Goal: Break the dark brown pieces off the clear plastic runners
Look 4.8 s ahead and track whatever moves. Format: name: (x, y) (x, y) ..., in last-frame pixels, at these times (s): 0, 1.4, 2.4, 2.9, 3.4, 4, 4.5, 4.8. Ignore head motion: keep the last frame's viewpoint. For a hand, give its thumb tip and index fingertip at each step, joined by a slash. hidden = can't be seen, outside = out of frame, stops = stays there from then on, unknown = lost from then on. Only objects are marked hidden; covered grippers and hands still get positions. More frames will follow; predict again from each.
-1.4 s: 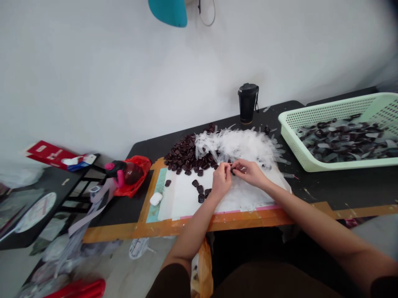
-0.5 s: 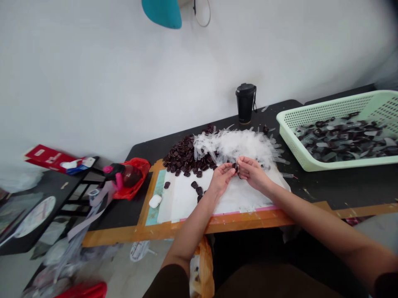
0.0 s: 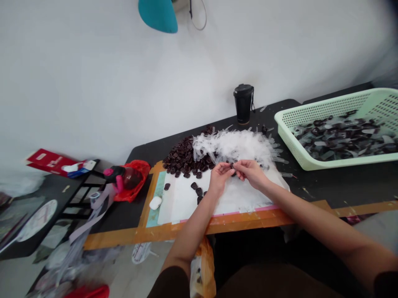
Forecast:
left hand: (235, 171)/(229, 166) (225, 166)/(225, 169) (216, 170)/(218, 167) unknown
right hand: (233, 164)/(236, 170) (232, 173)/(232, 173) (232, 172)/(227, 168) (234, 173)/(230, 169) stops

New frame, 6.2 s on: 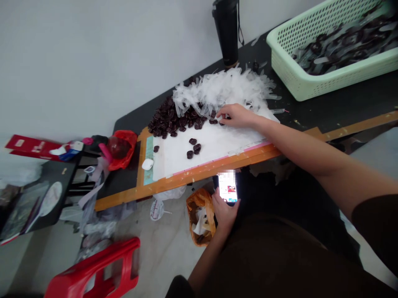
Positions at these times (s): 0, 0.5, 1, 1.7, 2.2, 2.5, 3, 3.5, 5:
smartphone: (228, 186) (229, 178) (230, 178) (228, 182) stops
left hand: (236, 199)/(218, 187) (243, 182)/(229, 169) (244, 180)/(230, 169) (236, 187)/(221, 174) (235, 187)/(221, 174) (235, 187)/(223, 174) (233, 182)/(217, 171) (235, 181)/(220, 170) (237, 196)/(230, 184)

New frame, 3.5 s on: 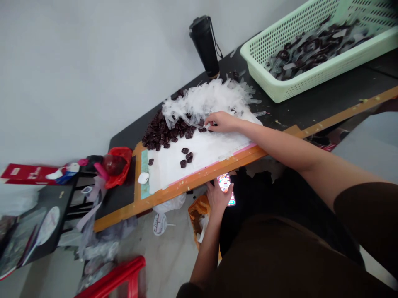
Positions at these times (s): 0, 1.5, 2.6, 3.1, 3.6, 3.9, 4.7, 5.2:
left hand: (231, 185)/(215, 176) (234, 200)/(226, 188) (233, 196)/(219, 184) (230, 195)/(217, 184) (231, 195)/(213, 184) (233, 196)/(213, 182) (222, 184)/(215, 179) (217, 187)/(218, 179)

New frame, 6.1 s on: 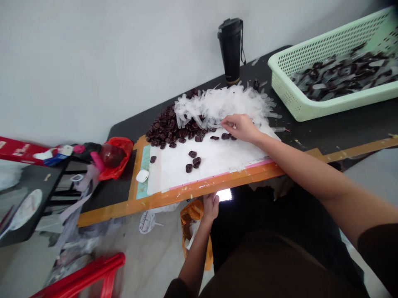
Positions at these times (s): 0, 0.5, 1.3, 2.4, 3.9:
left hand: (217, 196)/(220, 191) (219, 203)/(224, 199) (219, 199)/(221, 190) stops

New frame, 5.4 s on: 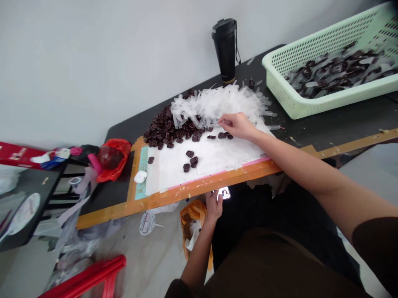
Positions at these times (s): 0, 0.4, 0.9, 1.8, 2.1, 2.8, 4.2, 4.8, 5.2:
dark brown plastic piece: hidden hidden hidden (197, 158) (201, 138) (218, 111) (216, 116) stops
clear plastic strip: hidden hidden hidden hidden (219, 118) (220, 109) (219, 114) (217, 116) (219, 117)
left hand: (220, 195)/(221, 186) (220, 194)/(221, 187) (220, 190)/(221, 186) (199, 157)/(202, 152) (200, 142)/(205, 137) (218, 112)/(216, 112) (218, 117)/(216, 121) (213, 114)/(213, 118) (214, 114)/(216, 118)
right hand: (221, 125)/(219, 126) (222, 124)/(219, 125) (221, 125)/(219, 125) (224, 125)/(218, 115) (223, 119)/(220, 121) (220, 109)/(222, 114) (222, 115)/(219, 117) (221, 118)/(219, 119) (223, 119)/(220, 121)

